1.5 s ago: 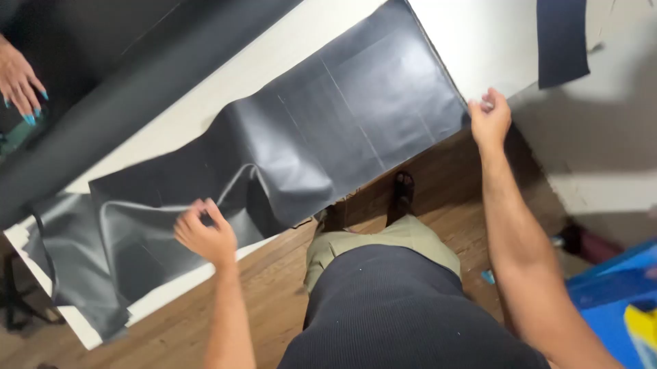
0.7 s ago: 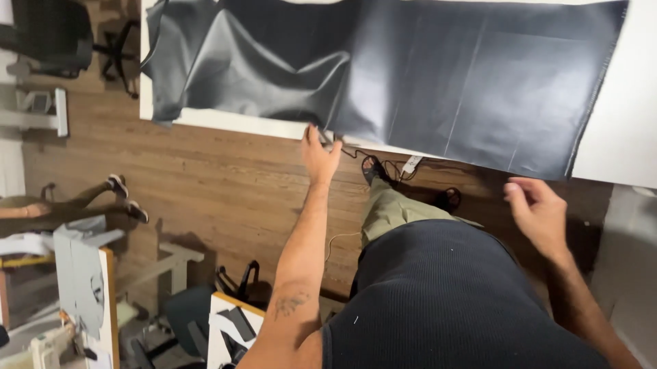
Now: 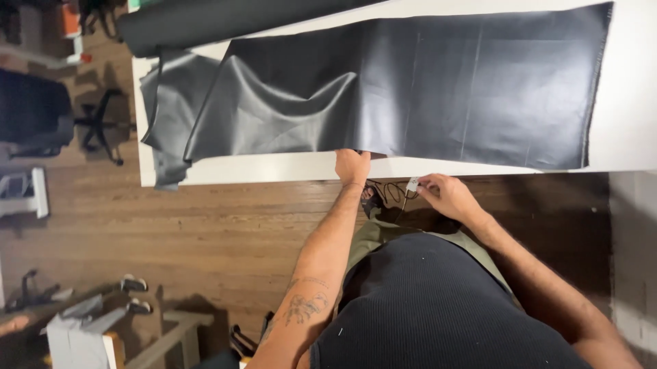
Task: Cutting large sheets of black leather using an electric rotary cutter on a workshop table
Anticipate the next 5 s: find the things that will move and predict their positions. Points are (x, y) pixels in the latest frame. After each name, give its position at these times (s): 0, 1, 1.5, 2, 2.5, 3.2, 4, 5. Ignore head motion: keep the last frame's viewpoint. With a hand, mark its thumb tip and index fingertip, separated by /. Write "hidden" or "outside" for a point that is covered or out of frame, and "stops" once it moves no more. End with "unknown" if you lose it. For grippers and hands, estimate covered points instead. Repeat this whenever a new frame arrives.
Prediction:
green electric rotary cutter: hidden (392, 201) (578, 202) outside (655, 188) (621, 177) (627, 174) (618, 156)
left hand: (364, 148)/(351, 150) (419, 224)/(387, 218) (452, 157)/(442, 134) (532, 124)/(533, 106) (645, 111)/outside (493, 113)/(481, 71) (539, 138)/(538, 99) (525, 120)/(518, 90)
right hand: (418, 191)/(418, 182) (376, 219)/(379, 214) (559, 220)/(555, 189) (635, 208)/outside (640, 201)/(655, 200) (610, 192)/(621, 200) (607, 187)/(623, 195) (608, 171)/(611, 177)

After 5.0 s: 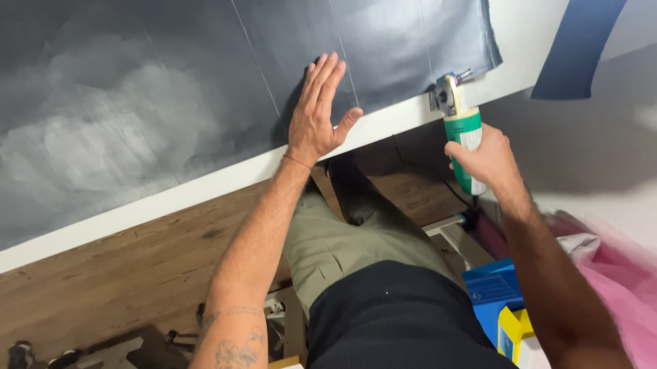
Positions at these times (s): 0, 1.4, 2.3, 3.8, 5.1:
green electric rotary cutter: (462, 127) (460, 126) (461, 118) (458, 95) (458, 71)
left hand: (359, 111)/(342, 64) (345, 111)/(341, 65) stops
right hand: (455, 149)/(458, 153) (449, 147)/(454, 151) (437, 146)/(454, 147) (436, 124)/(452, 126) (433, 102)/(447, 107)

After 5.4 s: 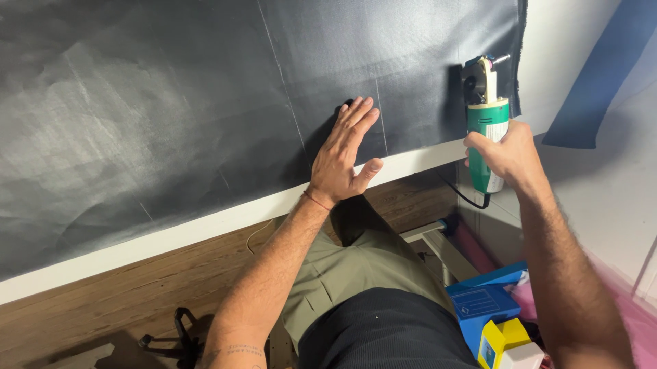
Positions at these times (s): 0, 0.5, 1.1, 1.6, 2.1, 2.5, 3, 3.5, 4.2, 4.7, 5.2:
green electric rotary cutter: (487, 119) (487, 108) (488, 98) (490, 86) (493, 74) (492, 61) (492, 46) (493, 26) outside outside outside
right hand: (472, 144)/(473, 150) (473, 135)/(475, 140) (471, 124)/(478, 128) (471, 112)/(481, 118) (473, 99)/(483, 105) (473, 90)/(481, 97) (474, 76)/(477, 86) (474, 58)/(476, 68) (472, 27)/(479, 35) outside/(483, 13) outside

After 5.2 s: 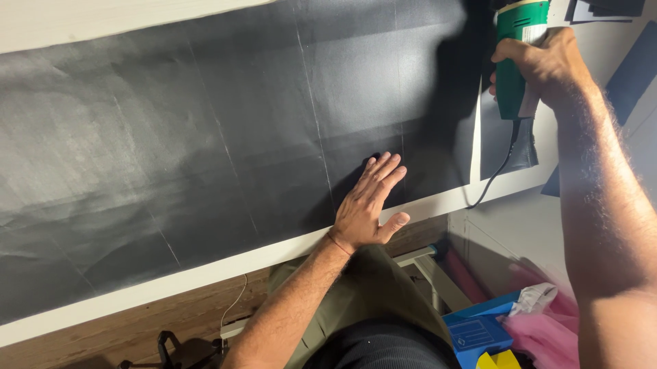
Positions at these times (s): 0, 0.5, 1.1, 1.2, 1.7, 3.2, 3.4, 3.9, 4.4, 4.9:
green electric rotary cutter: (519, 29) (520, 16) (570, 243) (545, 271) (553, 296) (441, 257) (437, 255) (438, 251) stops
black leather strip with frayed edge: (507, 113) (507, 113) (507, 113) (507, 113) (545, 74) (550, 150) stops
left hand: (407, 219)/(404, 169) (408, 217)/(405, 169) (407, 199)/(402, 173) (403, 195)/(401, 171) (503, 148)/(521, 117) (326, 210)/(290, 172) (326, 207)/(289, 170) (326, 205)/(285, 167) stops
right hand: (495, 58)/(502, 67) (498, 36)/(501, 42) (531, 245)/(533, 236) (516, 279)/(517, 274) (533, 301)/(534, 289) (429, 277)/(436, 263) (425, 274)/(433, 260) (424, 259)/(430, 270) (421, 254)/(439, 272) (420, 253)/(437, 271)

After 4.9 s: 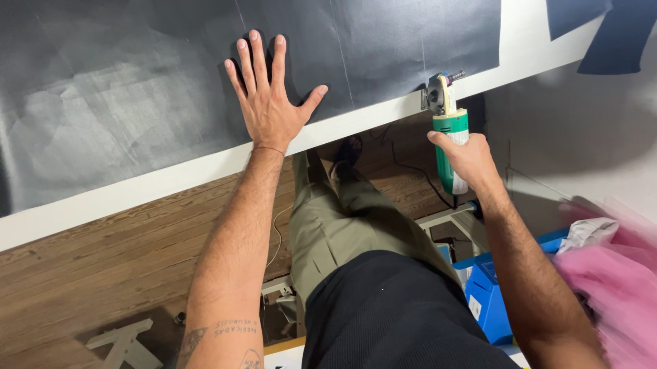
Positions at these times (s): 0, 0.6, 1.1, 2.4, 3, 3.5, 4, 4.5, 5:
green electric rotary cutter: (449, 127) (449, 120) (448, 113) (447, 87) (448, 78) (446, 67) (448, 59) (447, 49) (448, 35)
right hand: (432, 137)/(452, 153) (432, 130)/(454, 148) (430, 122)/(453, 140) (430, 97)/(451, 114) (427, 91)/(443, 108) (420, 80)/(437, 97) (420, 72)/(440, 88) (424, 60)/(443, 80) (425, 49)/(445, 66)

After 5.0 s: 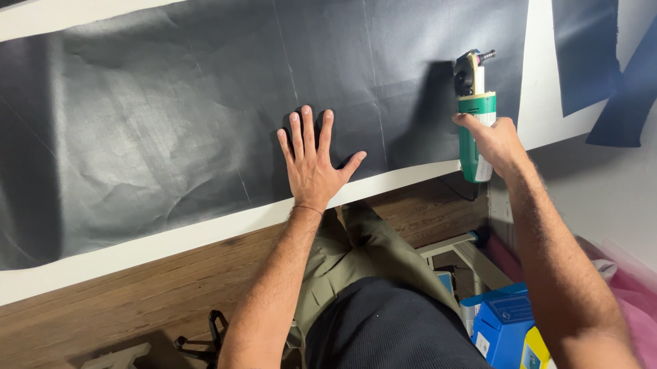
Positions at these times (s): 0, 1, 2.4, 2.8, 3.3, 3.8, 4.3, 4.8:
green electric rotary cutter: (475, 110) (475, 85) (480, 55) (480, 44) (482, 27) (482, 10) outside outside
right hand: (455, 122)/(470, 133) (436, 97)/(463, 112) (437, 67)/(463, 90) (440, 57)/(462, 80) (447, 39)/(464, 66) (446, 24)/(464, 52) (458, 3)/(468, 30) outside/(472, 5)

